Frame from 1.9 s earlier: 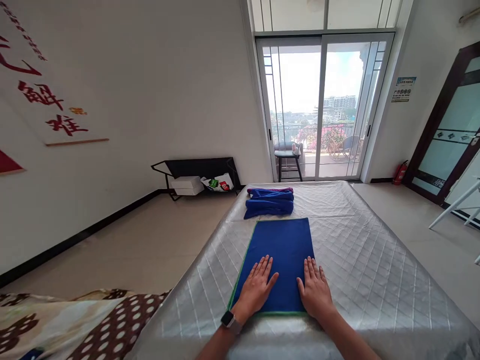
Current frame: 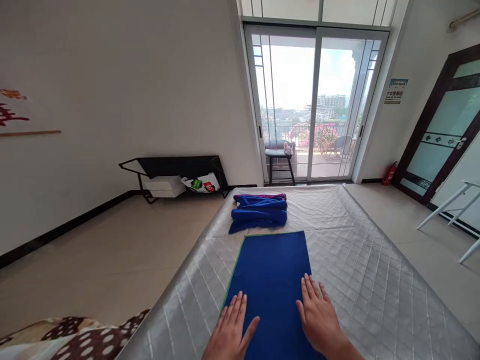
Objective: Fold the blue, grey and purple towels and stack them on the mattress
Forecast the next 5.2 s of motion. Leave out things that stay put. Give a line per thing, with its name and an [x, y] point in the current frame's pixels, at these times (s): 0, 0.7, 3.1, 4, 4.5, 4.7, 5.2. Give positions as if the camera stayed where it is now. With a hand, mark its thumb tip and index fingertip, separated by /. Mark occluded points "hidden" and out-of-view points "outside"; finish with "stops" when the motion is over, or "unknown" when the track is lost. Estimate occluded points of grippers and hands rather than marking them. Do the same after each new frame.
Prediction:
blue towel with green trim: [271, 290] [271, 289] [291, 278] [329, 202] [320, 207] stops
left hand: [260, 313]/[255, 288] [239, 296]/[239, 278] [242, 314]/[255, 291] [292, 172]/[289, 176] unknown
right hand: [295, 297]/[298, 277] [293, 269]/[298, 254] [349, 219]/[348, 218] [372, 170]/[374, 170] [355, 200]/[356, 200] [355, 212]/[356, 212] [350, 217]/[346, 217]

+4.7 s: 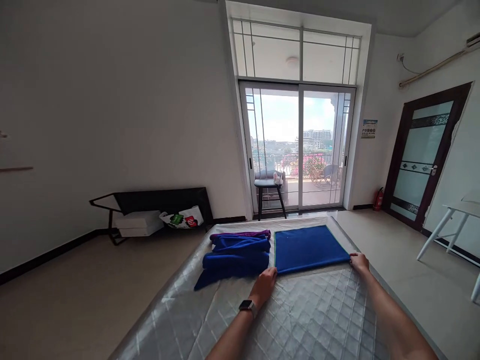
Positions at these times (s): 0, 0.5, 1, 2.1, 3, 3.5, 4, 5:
blue towel with white tag: [233, 264] [233, 264] [222, 267] outside outside outside outside outside
left hand: [283, 268]/[282, 265] [268, 297]/[275, 294] [206, 353]/[219, 344] outside/[232, 353] outside outside outside outside/[72, 340]
right hand: [346, 249]/[348, 249] [341, 256]/[337, 255] [258, 271]/[256, 256] outside outside outside outside unknown

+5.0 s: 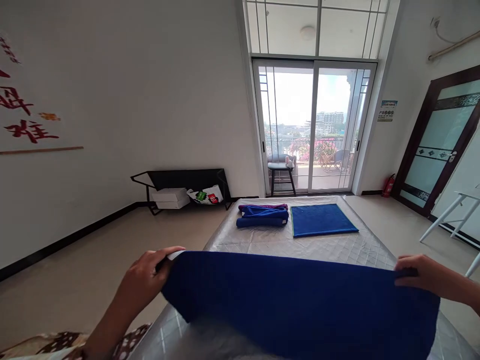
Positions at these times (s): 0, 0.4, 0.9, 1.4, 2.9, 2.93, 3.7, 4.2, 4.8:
blue towel with white tag: [300, 303] [288, 232] [287, 287] [296, 312] [296, 301] [296, 300] [294, 299] stops
left hand: [172, 253]/[182, 249] [180, 229]/[188, 224] [188, 346]/[198, 334] unknown

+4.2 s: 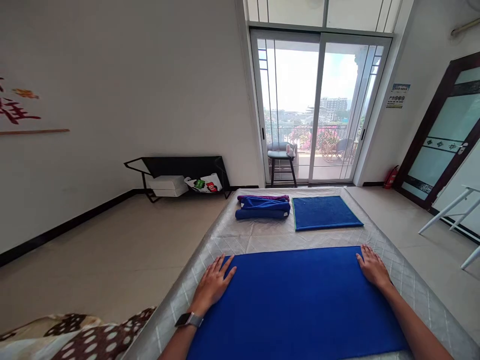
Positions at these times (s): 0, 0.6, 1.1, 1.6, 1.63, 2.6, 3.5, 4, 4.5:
left hand: [232, 269]/[231, 255] [233, 266]/[232, 253] [232, 266]/[231, 253] [232, 266]/[231, 253] [232, 266]/[231, 253] [233, 266]/[232, 253] [231, 267]/[230, 254] [229, 267]/[228, 254] [224, 350]/[223, 321]
right hand: [358, 255]/[360, 244] [314, 254]/[315, 244] [326, 261]/[326, 248] [362, 255]/[365, 245] [361, 254]/[365, 245] [362, 256]/[365, 246] [315, 296]/[319, 273] [381, 290]/[385, 282] [294, 333]/[296, 300]

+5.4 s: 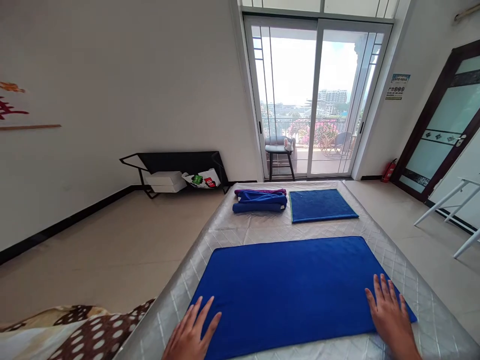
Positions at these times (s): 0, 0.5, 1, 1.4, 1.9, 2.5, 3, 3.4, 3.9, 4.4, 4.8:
left hand: [217, 317]/[212, 298] [221, 328]/[220, 305] [213, 318]/[215, 300] [235, 260]/[232, 248] stops
right hand: [362, 292]/[368, 275] [310, 302]/[314, 278] [368, 290]/[370, 274] [368, 289]/[374, 274] [291, 263]/[293, 249] [351, 243]/[355, 234] [342, 240]/[345, 232] [279, 261]/[279, 247] [349, 244]/[352, 234] [324, 245]/[324, 236] [292, 260]/[292, 246]

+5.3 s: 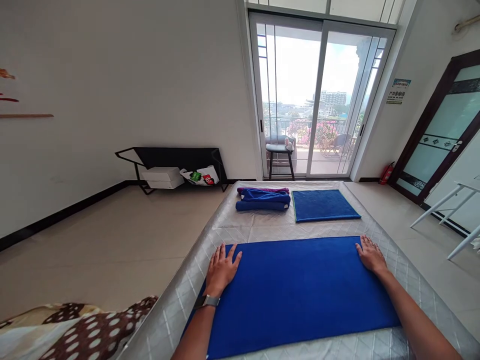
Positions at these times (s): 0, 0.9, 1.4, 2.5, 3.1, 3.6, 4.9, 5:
right hand: [358, 244]/[361, 235] [340, 245]/[344, 235] [347, 242]/[350, 234] unknown

